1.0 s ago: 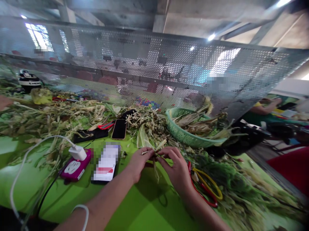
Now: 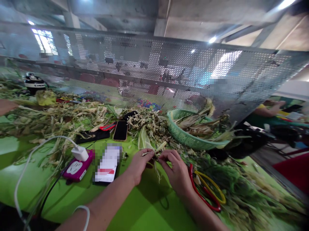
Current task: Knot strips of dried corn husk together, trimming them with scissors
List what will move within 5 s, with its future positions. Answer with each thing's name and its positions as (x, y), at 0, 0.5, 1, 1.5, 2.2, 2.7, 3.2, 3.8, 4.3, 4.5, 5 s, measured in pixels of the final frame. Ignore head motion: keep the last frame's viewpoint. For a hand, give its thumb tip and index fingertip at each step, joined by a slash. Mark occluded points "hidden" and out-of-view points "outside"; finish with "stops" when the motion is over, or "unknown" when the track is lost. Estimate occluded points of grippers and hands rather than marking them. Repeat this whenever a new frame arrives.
left hand: (156, 152)/(154, 154) (156, 151)/(154, 153) (162, 157)/(160, 159) (159, 154)/(157, 155) (160, 157)/(159, 159) (156, 153)/(155, 156) (157, 165)/(158, 168) (154, 164)/(156, 163) (160, 160)/(159, 158) (161, 157)/(159, 160) (160, 155)/(157, 159)
right hand: (161, 158)/(160, 160) (159, 162)/(158, 165) (164, 154)/(164, 159) (159, 160)/(162, 160) (165, 154)/(166, 157) (158, 162)/(159, 163) (157, 167)/(156, 167) (157, 167)/(158, 168) (164, 160)/(162, 159) (164, 160)/(162, 159) (164, 162)/(159, 161)

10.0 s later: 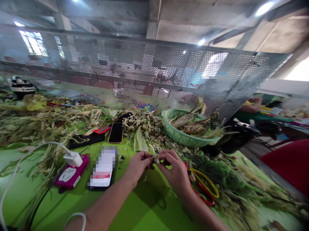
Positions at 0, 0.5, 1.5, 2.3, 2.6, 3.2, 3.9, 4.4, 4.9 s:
right hand: (159, 161)/(158, 161) (158, 159)/(158, 160) (157, 159)/(158, 159) (157, 160)/(158, 155) (157, 159)/(157, 161) (155, 165)/(153, 163) (157, 159)/(158, 159) (159, 158)/(163, 156) (159, 159)/(160, 157)

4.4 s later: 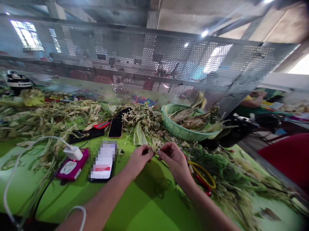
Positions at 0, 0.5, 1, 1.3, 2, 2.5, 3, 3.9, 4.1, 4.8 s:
right hand: (158, 151)/(162, 150) (158, 152)/(159, 150) (156, 155)/(155, 155) (157, 154)/(157, 156) (160, 155)/(162, 158) (160, 155)/(162, 158) (160, 153)/(160, 155) (159, 153)/(158, 155) (158, 153)/(157, 155) (158, 156)/(154, 151)

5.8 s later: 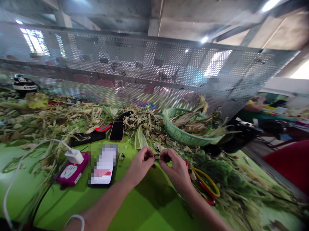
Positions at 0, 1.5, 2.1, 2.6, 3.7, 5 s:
left hand: (155, 158)/(154, 158) (156, 158)/(161, 160) (154, 155)/(154, 161) (155, 155)/(153, 161) (155, 155)/(155, 160) (161, 165)/(161, 170)
right hand: (163, 160)/(161, 159) (161, 156)/(161, 155) (163, 158)/(159, 153) (164, 155)/(163, 151) (160, 154)/(160, 155) (162, 152)/(162, 154)

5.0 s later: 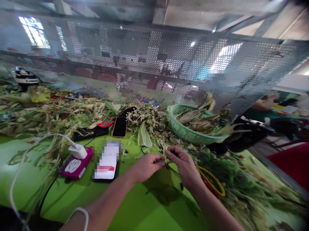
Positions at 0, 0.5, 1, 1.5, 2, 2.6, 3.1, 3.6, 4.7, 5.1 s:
knotted corn husk strips: (165, 158) (162, 155) (163, 156) (161, 153) (162, 155) (163, 156) (164, 158) (163, 155) (160, 152) (160, 152)
left hand: (166, 163)/(166, 168) (164, 153)/(163, 161) (165, 155)/(163, 159) (165, 156)/(164, 155) (164, 156)/(164, 156) (165, 161)/(168, 160) (169, 165)/(167, 167) (165, 155)/(164, 156) (163, 153)/(161, 153) (161, 152)/(159, 150)

